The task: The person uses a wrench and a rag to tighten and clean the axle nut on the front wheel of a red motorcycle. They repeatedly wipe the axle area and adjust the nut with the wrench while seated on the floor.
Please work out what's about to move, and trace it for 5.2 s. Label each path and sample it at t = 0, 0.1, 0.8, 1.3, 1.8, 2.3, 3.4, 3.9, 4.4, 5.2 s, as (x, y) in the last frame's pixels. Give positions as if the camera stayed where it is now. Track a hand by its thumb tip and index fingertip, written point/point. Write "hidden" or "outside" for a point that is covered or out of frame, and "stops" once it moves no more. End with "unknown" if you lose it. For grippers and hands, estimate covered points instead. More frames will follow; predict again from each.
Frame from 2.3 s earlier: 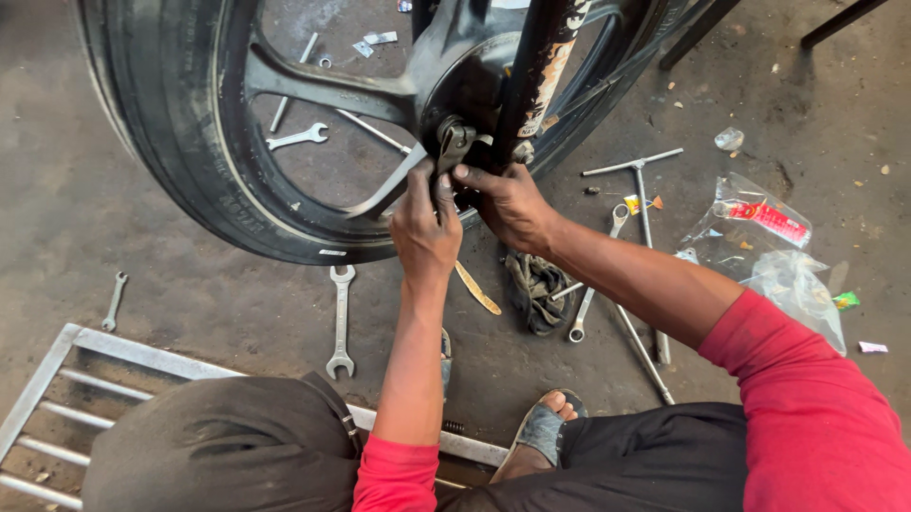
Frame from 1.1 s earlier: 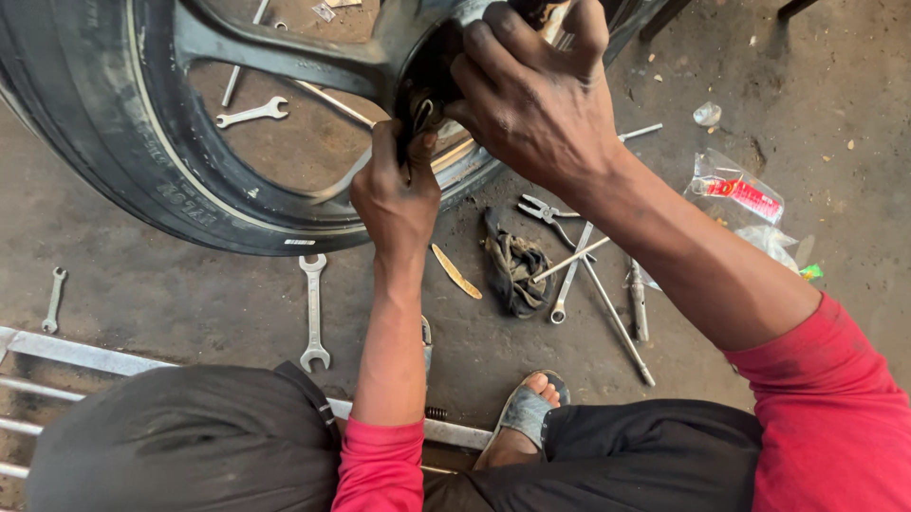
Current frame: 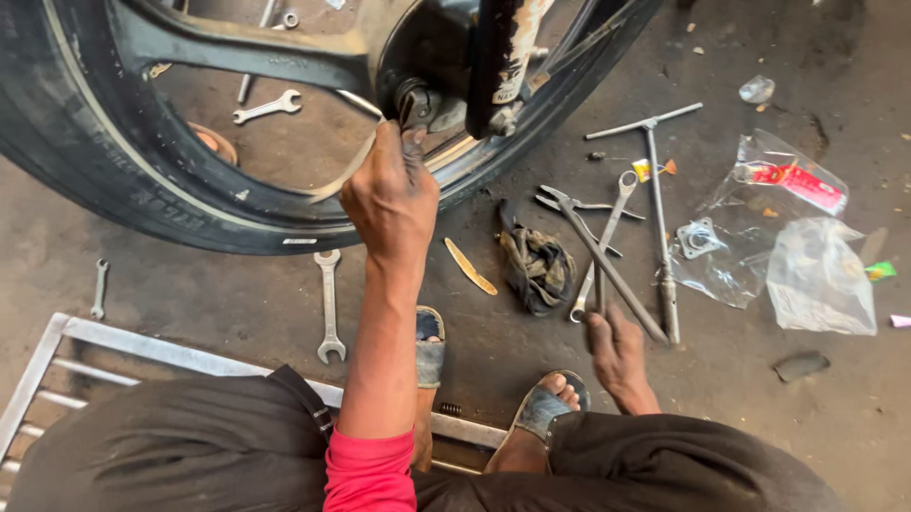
steel T-handle socket wrench: (601, 289) (587, 299) (518, 255) (526, 248) (549, 316) (489, 223) (529, 221) (625, 289) (530, 191) (602, 302)
metal brake arm lever: (414, 119) (413, 119) (409, 119) (415, 119) (411, 119) (409, 113) (410, 114) (410, 114) (412, 113) (409, 144)
left hand: (413, 126)/(404, 143) (412, 127)/(404, 142) (406, 132)/(405, 145) (415, 130)/(413, 146) (418, 123)/(397, 148) (414, 123)/(404, 131) (414, 125)/(398, 144) (413, 125)/(399, 143) (412, 125)/(398, 143) (417, 130)/(410, 96)
right hand: (594, 317)/(588, 320) (562, 293)/(550, 296) (511, 257)/(505, 262) (515, 236)/(511, 257) (530, 275)/(529, 280) (507, 226)/(506, 221) (500, 239)/(499, 261) (537, 265)/(521, 274) (513, 239)/(504, 259) (530, 262)/(510, 271)

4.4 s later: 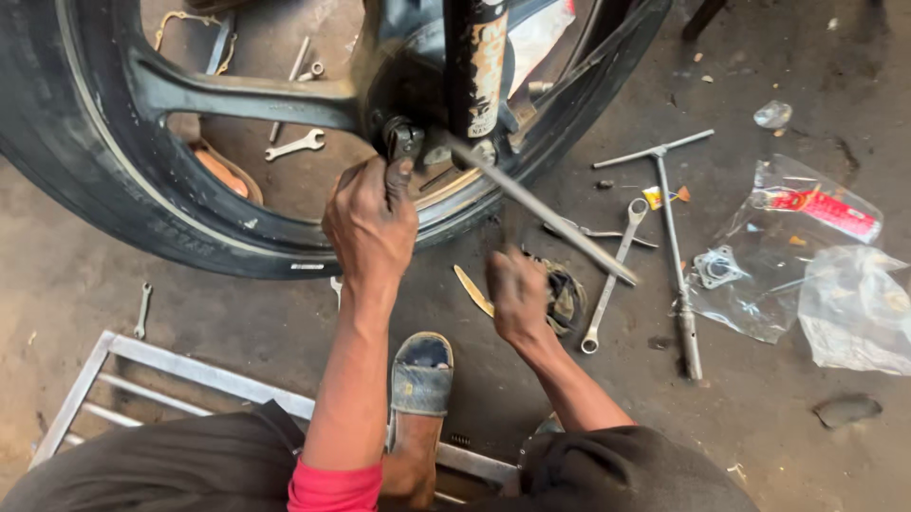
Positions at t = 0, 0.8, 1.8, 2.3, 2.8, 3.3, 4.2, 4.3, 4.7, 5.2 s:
steel T-handle socket wrench: (524, 220) (603, 323) (540, 285) (539, 308) (536, 259) (507, 230) (660, 335) (645, 343) (599, 330) (599, 330)
metal brake arm lever: (404, 149) (397, 178) (400, 179) (401, 180) (401, 181) (398, 181) (406, 169) (405, 178) (426, 174) (433, 168)
left hand: (403, 160)/(392, 177) (406, 165)/(398, 134) (405, 162)/(356, 82) (407, 162)/(324, 76) (408, 160)/(330, 80) (417, 166)/(338, 79) (407, 212)/(401, 85) (390, 221)/(405, 100) (417, 182)/(423, 103) (416, 156)/(422, 107)
right hand: (508, 268)/(503, 288) (522, 290)/(506, 300) (523, 291)/(510, 295) (506, 269)/(508, 275) (499, 267)/(503, 278) (505, 268)/(511, 293) (654, 366)/(658, 386) (646, 363)/(656, 381) (604, 283)/(611, 261) (489, 157)/(482, 164)

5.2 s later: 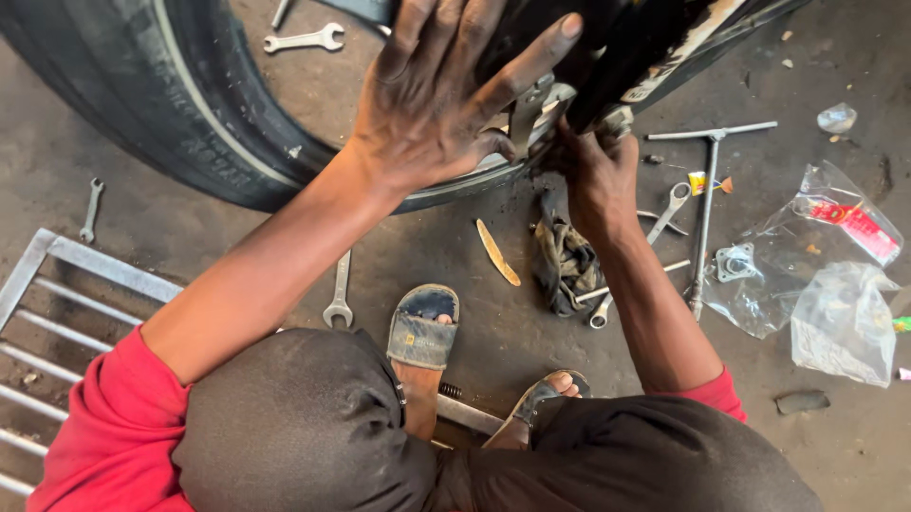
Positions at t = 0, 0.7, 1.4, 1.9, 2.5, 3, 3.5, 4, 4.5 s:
metal brake arm lever: (524, 119) (526, 120) (509, 116) (478, 130) (487, 124) (497, 117) (502, 117) (486, 112) (496, 107)
left hand: (507, 100)/(550, 43) (504, 96)/(553, 40) (479, 131)/(532, 19) (459, 80)/(524, 60) (473, 80)/(533, 83) (476, 104)/(530, 75) (486, 117)/(537, 82) (500, 133)/outside (496, 108)/outside
right hand: (568, 113)/(555, 119) (558, 116)/(549, 113) (573, 131)/(552, 123) (499, 167)/(474, 145) (507, 133)/(469, 133) (503, 133)/(485, 123) (502, 140)/(485, 124) (502, 137)/(502, 120) (502, 139)/(498, 125)

